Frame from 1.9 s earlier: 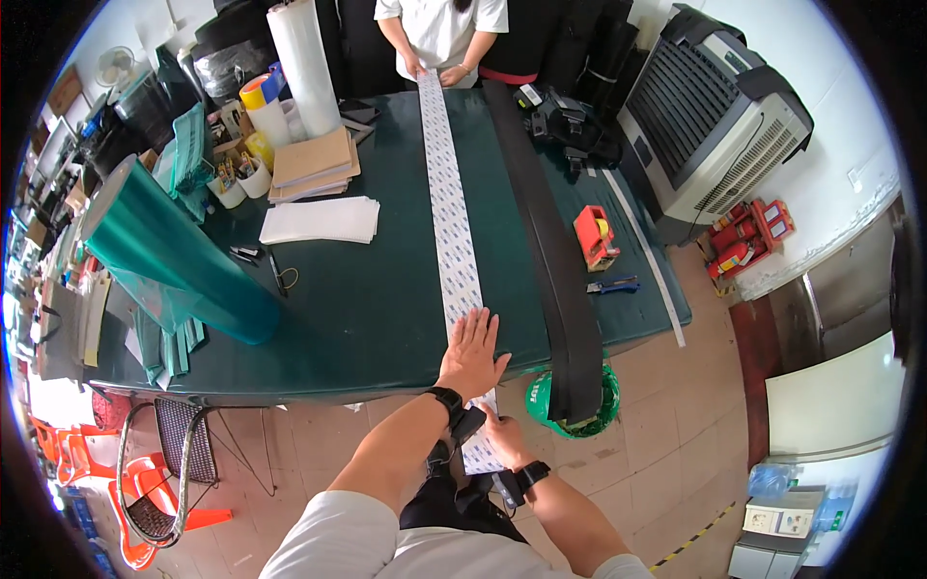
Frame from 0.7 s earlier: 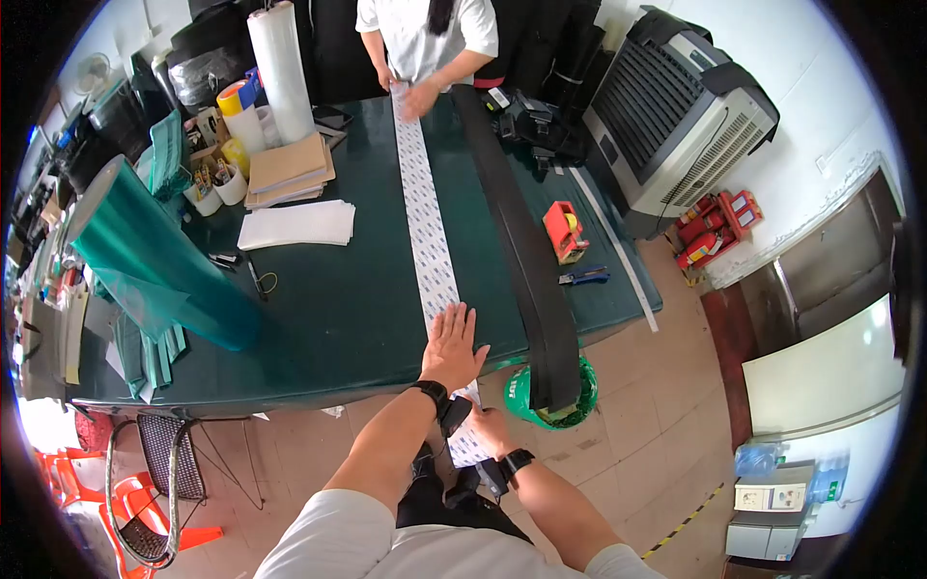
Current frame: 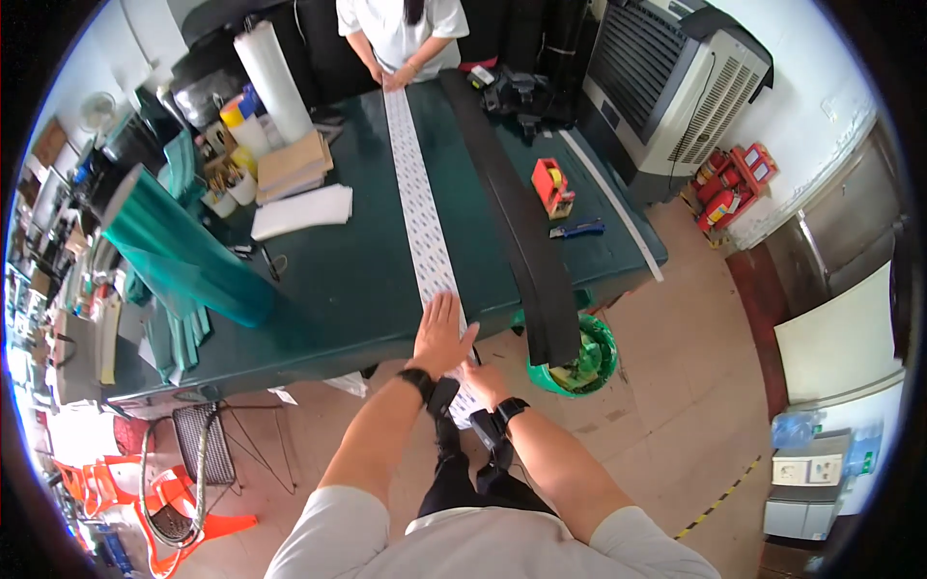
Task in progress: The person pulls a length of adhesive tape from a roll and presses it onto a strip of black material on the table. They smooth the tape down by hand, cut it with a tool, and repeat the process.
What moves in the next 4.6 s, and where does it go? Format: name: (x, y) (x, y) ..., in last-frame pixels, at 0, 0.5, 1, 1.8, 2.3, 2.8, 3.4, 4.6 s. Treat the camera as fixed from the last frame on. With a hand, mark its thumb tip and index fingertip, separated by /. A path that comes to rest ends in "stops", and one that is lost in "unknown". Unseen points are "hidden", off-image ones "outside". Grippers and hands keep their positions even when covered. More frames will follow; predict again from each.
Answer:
roll of white adhesive tape with blue print: (463, 400) (460, 404) (456, 389) (463, 397) (465, 371) (466, 394) (457, 402) (462, 393)
left hand: (471, 327)/(453, 295) (443, 367)/(449, 379) (432, 359)/(426, 356) (437, 360)/(449, 365) (473, 386)/(444, 369) (456, 379)/(444, 379) (434, 364)/(454, 372) (469, 405)/(449, 398)
right hand: (454, 359)/(468, 374) (459, 381)/(471, 390) (468, 365)/(451, 367) (469, 400)/(472, 379) (476, 333)/(463, 346) (473, 367)/(459, 365) (467, 405)/(469, 385) (465, 350)/(454, 360)

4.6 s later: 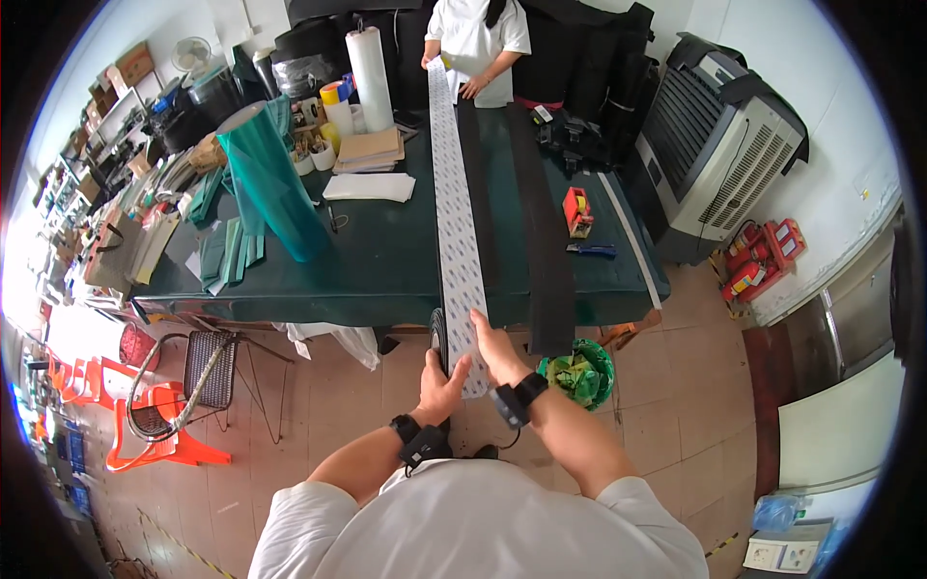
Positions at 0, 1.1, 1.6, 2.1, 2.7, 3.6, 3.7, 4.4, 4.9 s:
left hand: (465, 355)/(450, 354) (462, 317)/(470, 333) (479, 358)/(452, 345) (469, 366)/(456, 353) (443, 286)/(451, 270) (441, 288)/(447, 263) (441, 287)/(447, 262) unknown
right hand: (473, 313)/(463, 326) (471, 352)/(480, 341) (482, 303)/(470, 327) (479, 319)/(473, 339) (478, 330)/(473, 353) (463, 331)/(464, 352) stops

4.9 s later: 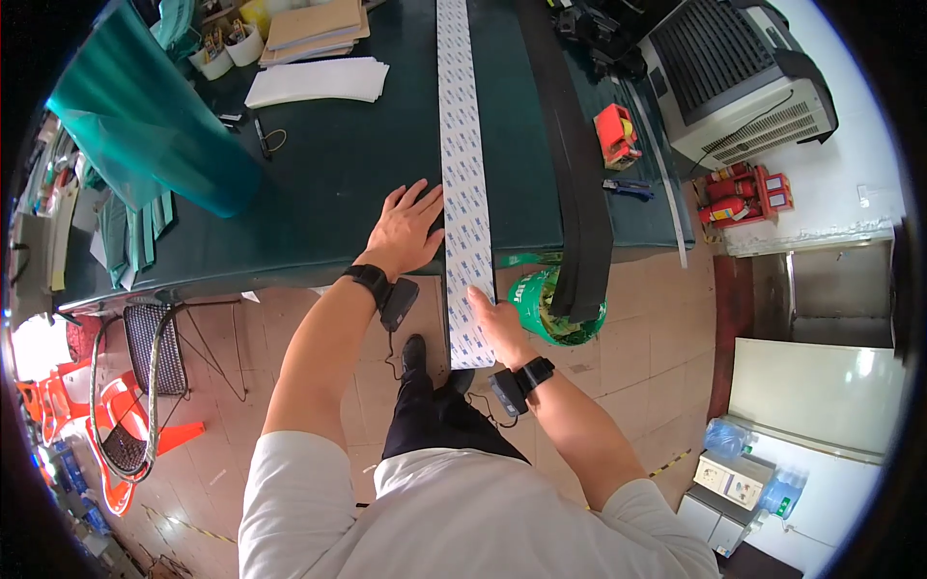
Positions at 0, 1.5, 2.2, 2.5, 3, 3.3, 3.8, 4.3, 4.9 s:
roll of white adhesive tape with blue print: (468, 324) (460, 326) (460, 327) (459, 329) (458, 334) (461, 341) (475, 352) (485, 365) (489, 371)
left hand: (439, 229)/(446, 193) (484, 196)/(481, 163) (493, 215)/(482, 172) (487, 235)/(480, 191) (433, 293)/(425, 302) (455, 290)/(466, 302) (476, 354)/(455, 343) (481, 353)/(461, 339) (488, 332)/(483, 327)
right hand: (472, 289)/(470, 312) (465, 295)/(468, 327) (456, 304)/(464, 320) (461, 291)/(465, 325) (472, 305)/(457, 322) (464, 317)/(462, 324) (500, 313)/(473, 321) (509, 353)/(488, 332) (504, 382)/(504, 338)

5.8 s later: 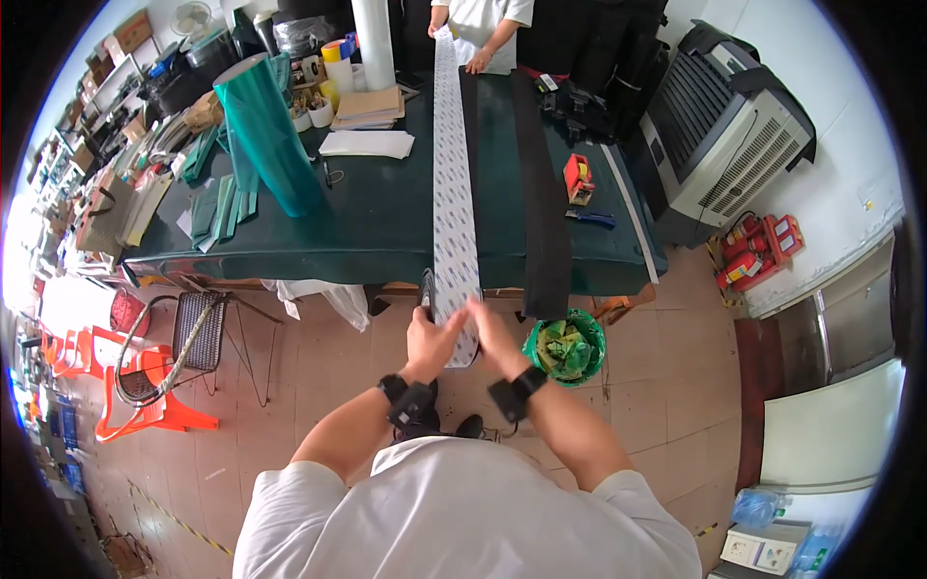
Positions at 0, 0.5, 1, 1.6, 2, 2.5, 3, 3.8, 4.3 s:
roll of white adhesive tape with blue print: (455, 317) (456, 324) (462, 313) (463, 321) (461, 331) (465, 317) (463, 320) (474, 324) (458, 330)
left hand: (460, 312)/(437, 311) (451, 282)/(461, 302) (473, 315)/(446, 315) (465, 312)/(445, 320) (454, 284)/(460, 306) (470, 321)/(455, 322) (463, 287)/(450, 307) (439, 249)/(438, 242) (444, 237)/(451, 219)
right hand: (467, 304)/(461, 299) (462, 302)/(468, 309) (479, 281)/(468, 306) (481, 288)/(463, 303) (463, 300)/(472, 319) (484, 270)/(464, 293) (472, 283)/(470, 298) (483, 284)/(483, 314) (462, 294)/(465, 321)

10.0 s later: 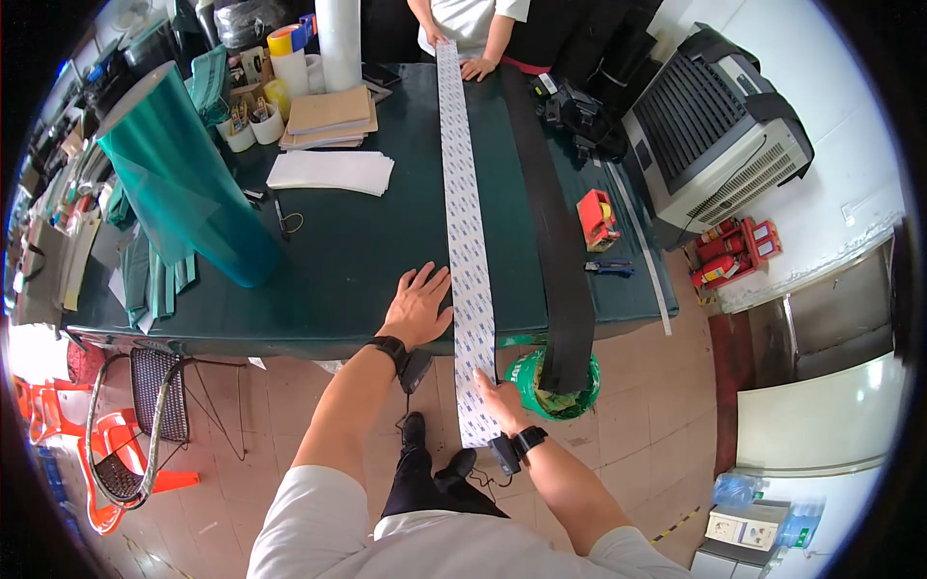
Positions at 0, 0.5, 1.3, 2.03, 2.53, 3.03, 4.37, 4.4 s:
roll of white adhesive tape with blue print: (477, 410) (475, 409) (463, 416) (466, 422) (466, 435) (488, 427) (493, 441) (493, 441)
left hand: (448, 309)/(449, 274) (465, 302)/(458, 268) (475, 202)/(469, 176) (452, 413)/(433, 390) (460, 399)/(456, 403) (484, 421)/(468, 406) (497, 433)/(459, 407) (500, 442)/(459, 413)
right hand: (475, 374)/(485, 399) (473, 374)/(486, 400) (459, 397)/(470, 396) (468, 395)/(470, 397) (475, 431)/(473, 413) (495, 400)/(492, 401) (517, 422)/(491, 403) (519, 415)/(489, 401)

